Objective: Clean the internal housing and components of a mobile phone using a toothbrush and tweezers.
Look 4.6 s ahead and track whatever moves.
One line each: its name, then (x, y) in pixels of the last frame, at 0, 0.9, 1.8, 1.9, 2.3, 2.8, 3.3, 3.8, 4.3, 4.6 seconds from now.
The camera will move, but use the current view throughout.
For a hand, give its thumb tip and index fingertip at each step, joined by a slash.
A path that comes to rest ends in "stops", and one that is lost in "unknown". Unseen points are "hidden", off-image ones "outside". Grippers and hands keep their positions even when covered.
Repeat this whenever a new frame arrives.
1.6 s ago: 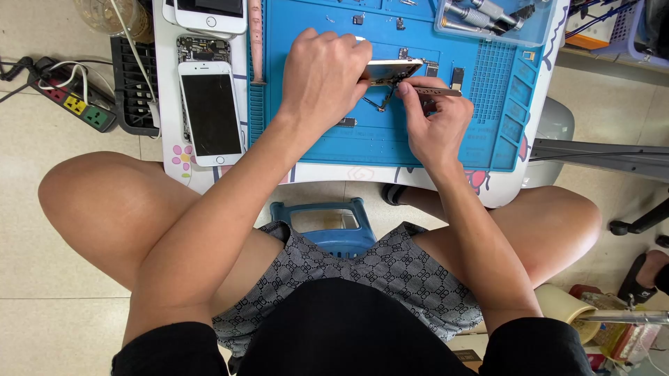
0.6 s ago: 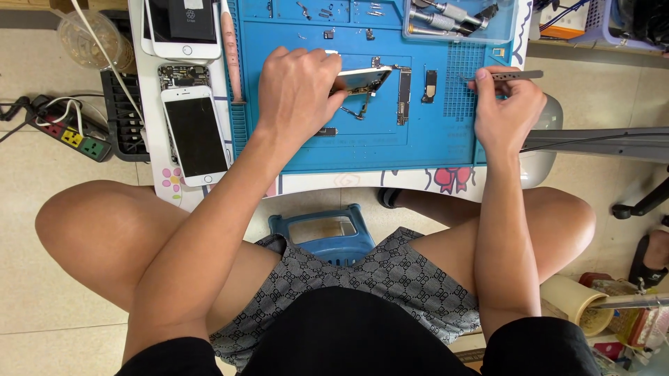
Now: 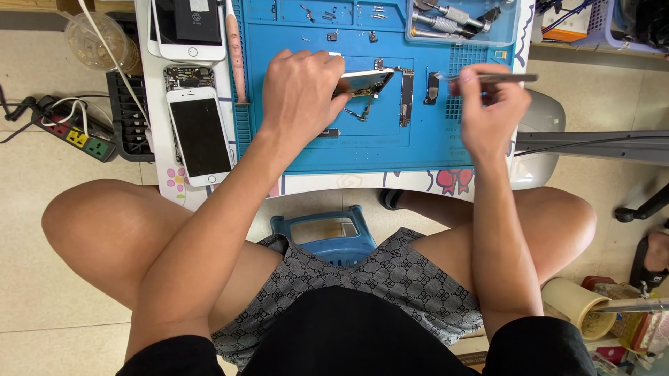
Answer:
gold phone rear housing: (349, 82) (350, 84) (350, 84) (351, 83) (351, 83) (352, 82) (354, 82) (356, 81) (360, 84) (352, 67)
curved metal tweezers: (491, 78) (417, 84) (406, 96) (408, 97) (406, 100) (418, 92) (464, 57) outside outside (496, 46)
small black flex cable: (363, 113) (361, 115) (359, 118) (361, 120) (360, 119) (365, 107) (384, 79) (265, 30) (267, 35) (267, 35)
right hand: (462, 73)/(461, 72) (390, 81)/(390, 80) (381, 93)/(380, 97) (382, 96)/(381, 98) (379, 100)/(378, 103) (393, 89)/(392, 94) (435, 54)/(429, 61) outside outside (484, 32)/(472, 26)

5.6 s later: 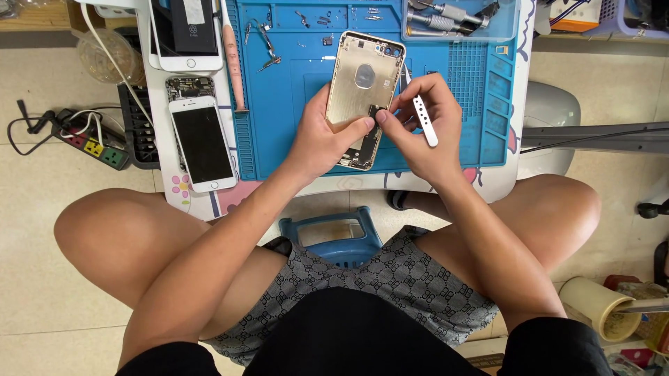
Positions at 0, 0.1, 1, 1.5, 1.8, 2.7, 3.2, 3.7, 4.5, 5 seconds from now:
gold phone rear housing: (363, 99) (363, 100) (362, 93) (358, 87) (359, 83) (363, 89) (364, 93) (366, 91) (376, 94) (370, 101)
curved metal tweezers: (420, 108) (418, 109) (410, 124) (410, 128) (387, 142) (381, 151) (382, 148) (403, 132) (423, 122) (415, 135)
left hand: (376, 124)/(366, 98) (374, 122)/(365, 98) (351, 114)/(358, 82) (348, 108)/(355, 75) (349, 105)/(357, 77) (347, 101)/(362, 76) (348, 104)/(364, 81) (345, 108)/(360, 74) (379, 146)/(371, 112) (381, 134)/(373, 108)
right hand: (380, 111)/(404, 99) (380, 110)/(402, 102) (379, 134)/(398, 130) (376, 147)/(403, 131) (370, 155)/(381, 148) (359, 155)/(379, 161) (360, 153)/(376, 151) (361, 143)/(390, 134) (395, 100)/(417, 117) (388, 107)/(408, 131)

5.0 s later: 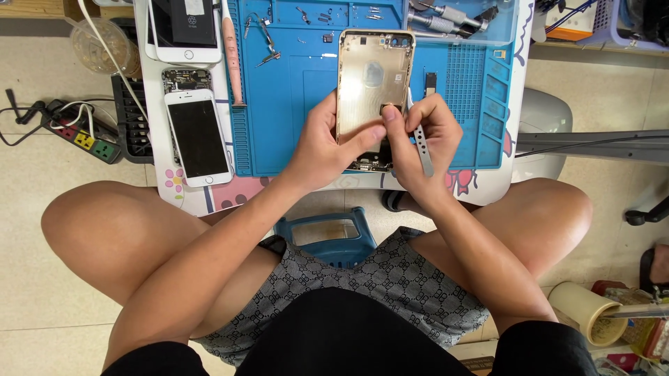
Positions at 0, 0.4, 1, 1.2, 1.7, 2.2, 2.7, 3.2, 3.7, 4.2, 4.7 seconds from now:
gold phone rear housing: (373, 100) (361, 94) (335, 84) (334, 80) (328, 85) (329, 86) (290, 51) (176, 6) (223, 9) (352, 100) (365, 144)
curved metal tweezers: (419, 135) (410, 122) (448, 86) (458, 87) (476, 130) (471, 142) (471, 142) (471, 142) (471, 142) (471, 142) hidden
pink and white toothbrush: (230, 42) (230, 42) (230, 42) (230, 42) (230, 42) (230, 42) (230, 42) (235, 100) (318, 89) (461, 64) (434, 105)
left hand: (384, 134)/(376, 107) (373, 119)/(362, 99) (350, 106)/(341, 77) (357, 112)/(341, 78) (348, 99)/(341, 89) (351, 99)/(343, 88) (312, 67)/(306, 49) (196, 7)/outside (256, 39)/outside (341, 85)/(357, 64) (368, 114)/(372, 88)
right hand: (391, 106)/(411, 131) (380, 111)/(401, 122) (403, 113)/(432, 66) (477, 78)/(474, 67) (478, 134)/(488, 108) (480, 112)/(490, 108) (421, 55)/(416, 49) (251, 75)/(273, 75) (334, 90)/(336, 103) (472, 89)/(473, 70) (426, 114)/(421, 105)

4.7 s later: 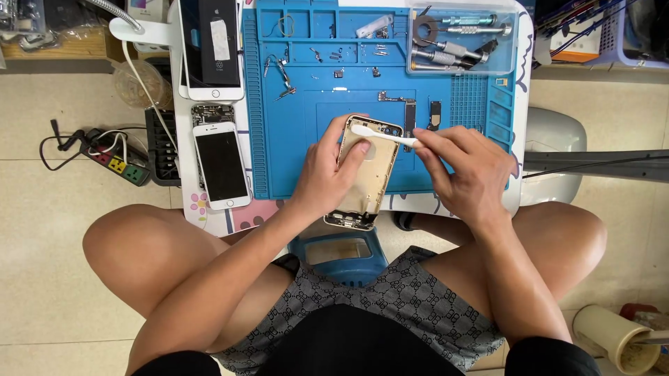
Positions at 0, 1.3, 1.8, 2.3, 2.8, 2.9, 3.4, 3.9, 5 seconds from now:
gold phone rear housing: (362, 172) (358, 167) (362, 175) (353, 166) (351, 161) (355, 164) (345, 158) (343, 157) (329, 153)
pink and white toothbrush: (415, 143) (425, 133) (415, 142) (431, 132) (438, 129) (433, 135) (428, 138) (432, 132) (407, 158)
left hand: (363, 145)/(367, 120) (362, 143)/(357, 105) (368, 151)/(362, 118) (355, 140)/(347, 109) (355, 133)/(344, 102) (361, 136)/(348, 104) (346, 130)/(334, 98) (346, 127)/(333, 93) (330, 126)/(314, 90)
right hand: (418, 144)/(413, 136) (431, 135)/(431, 128) (416, 142)/(413, 134) (434, 133)/(434, 127) (441, 130)/(440, 122) (435, 136)/(434, 128) (433, 135)/(428, 130) (434, 130)/(432, 126) (408, 153)/(408, 149)

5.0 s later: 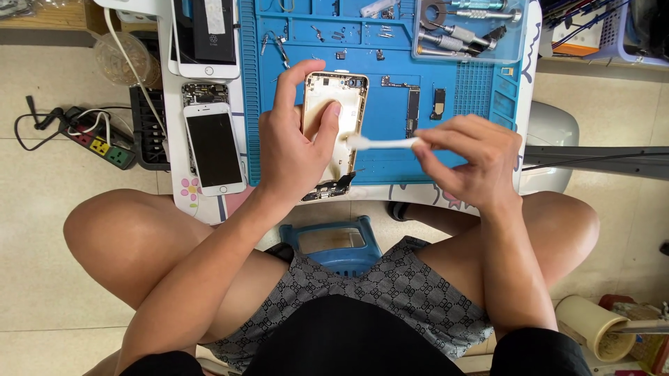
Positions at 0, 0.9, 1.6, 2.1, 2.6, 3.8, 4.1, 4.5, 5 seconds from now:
gold phone rear housing: (332, 135) (338, 136) (343, 133) (367, 133) (367, 130) (332, 112) (300, 90) (285, 88) (278, 90)
pink and white toothbrush: (415, 143) (399, 143) (461, 99) (445, 114) (448, 117) (448, 107) (373, 167) (378, 160) (383, 155)
left hand: (334, 106)/(319, 65) (322, 107)/(324, 60) (326, 103)/(326, 58) (366, 146)/(339, 62) (329, 103)/(352, 78) (277, 63)/(349, 46) (231, 49)/(318, 19) (209, 52)/(306, 18) (201, 70)/(285, 19)
right hand: (414, 138)/(415, 133) (403, 142)/(404, 133) (458, 117)/(433, 114) (394, 144)/(396, 138) (390, 137)/(391, 136) (452, 113)/(453, 102) (383, 169)/(381, 161) (383, 163)/(384, 155) (387, 156)/(389, 151)

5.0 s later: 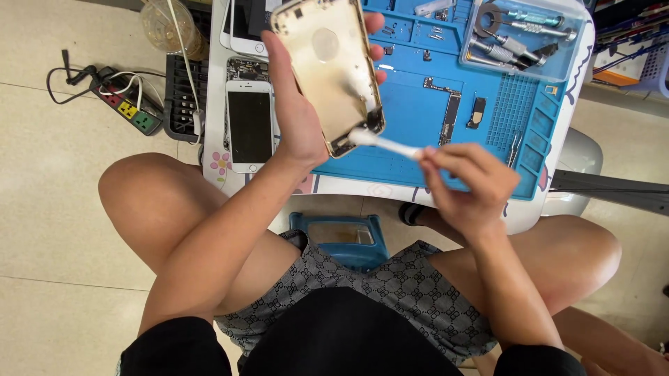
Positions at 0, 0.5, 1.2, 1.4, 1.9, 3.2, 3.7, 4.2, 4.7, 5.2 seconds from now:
gold phone rear housing: (332, 73) (318, 64) (317, 64) (315, 64) (312, 65) (340, 81) (364, 103) (371, 122) (381, 125) (386, 135)
pink and white toothbrush: (418, 155) (409, 161) (400, 159) (401, 165) (434, 150) (443, 146) (448, 130) (459, 135) (481, 115) (473, 119)
left hand: (263, 41)/(352, 1) (242, 35)/outside (242, 43)/outside (239, 44)/outside (237, 40)/outside (281, 35)/(362, 9) (328, 44)/(391, 53) (402, 120)/(394, 77) (388, 124)/(398, 64) (394, 134)/(404, 70)
right hand: (422, 156)/(425, 152) (412, 166)/(416, 160) (401, 163)/(408, 159) (405, 168)/(406, 165) (434, 152)/(445, 151) (448, 152)/(455, 146) (453, 134)/(462, 131) (462, 138)/(472, 131) (486, 117)/(498, 114) (475, 122)/(485, 124)

